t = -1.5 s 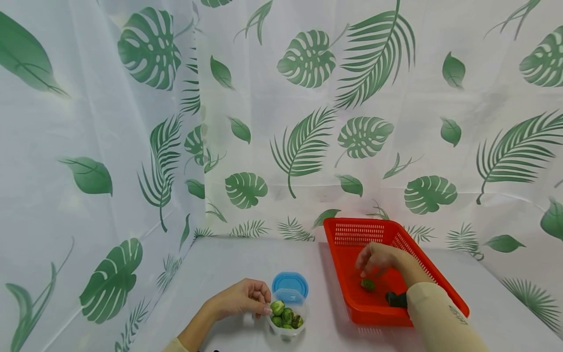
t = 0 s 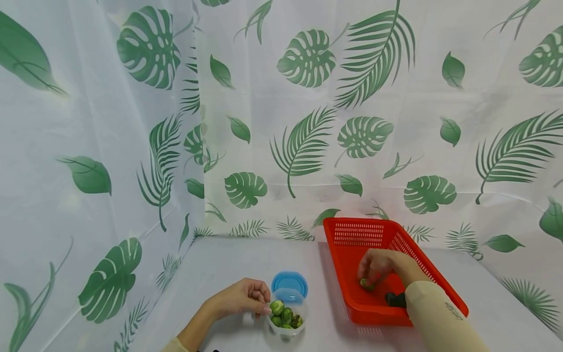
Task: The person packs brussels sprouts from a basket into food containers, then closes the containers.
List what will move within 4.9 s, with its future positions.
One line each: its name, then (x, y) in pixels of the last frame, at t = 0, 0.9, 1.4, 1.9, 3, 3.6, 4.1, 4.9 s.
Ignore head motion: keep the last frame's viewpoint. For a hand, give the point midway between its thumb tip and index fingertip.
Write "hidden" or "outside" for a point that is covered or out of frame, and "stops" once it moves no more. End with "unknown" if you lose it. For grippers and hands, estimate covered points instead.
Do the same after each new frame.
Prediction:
green brussels sprout: (365, 284) (363, 277) (359, 267) (356, 255) (348, 234) (337, 226) (332, 225) (321, 227)
right hand: (371, 280) (369, 276) (365, 267) (361, 255) (355, 233) (344, 226) (339, 225) (328, 226)

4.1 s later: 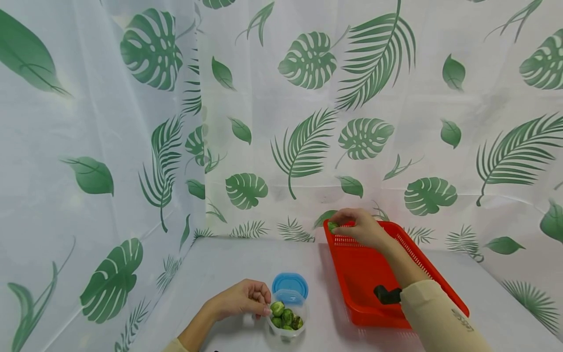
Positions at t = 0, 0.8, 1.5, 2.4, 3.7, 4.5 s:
green brussels sprout: (333, 226) (321, 228) (311, 233) (301, 242) (293, 273) (288, 296)
right hand: (340, 226) (329, 227) (318, 233) (309, 243) (299, 272) (296, 296)

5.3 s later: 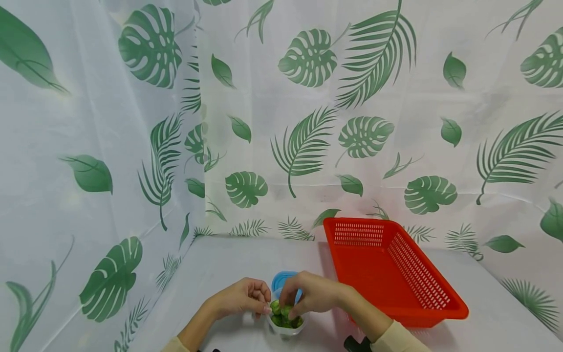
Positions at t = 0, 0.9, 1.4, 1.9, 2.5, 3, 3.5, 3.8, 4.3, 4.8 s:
left hand: (279, 305) (279, 305) (280, 305) (279, 306) (280, 305) (278, 303) (273, 274) (277, 272) (278, 274) (285, 280)
right hand: (294, 311) (293, 317) (293, 317) (293, 316) (292, 300) (292, 270) (292, 263) (292, 265) (299, 264) (303, 273)

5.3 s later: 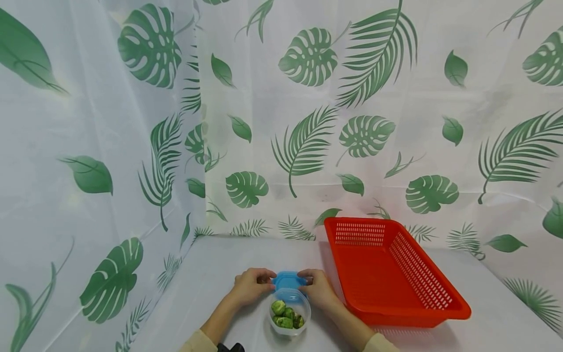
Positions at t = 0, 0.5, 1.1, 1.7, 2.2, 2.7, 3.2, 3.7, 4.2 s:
blue plastic lid: (289, 286) (289, 282) (288, 269) (288, 267) (288, 276) (289, 291) (291, 305) (290, 308) (291, 311)
left hand: (286, 280) (285, 278) (283, 264) (281, 261) (280, 270) (281, 280) (283, 294) (282, 297) (283, 299)
right hand: (307, 281) (308, 279) (310, 263) (309, 259) (306, 263) (305, 270) (302, 283) (299, 288) (295, 294)

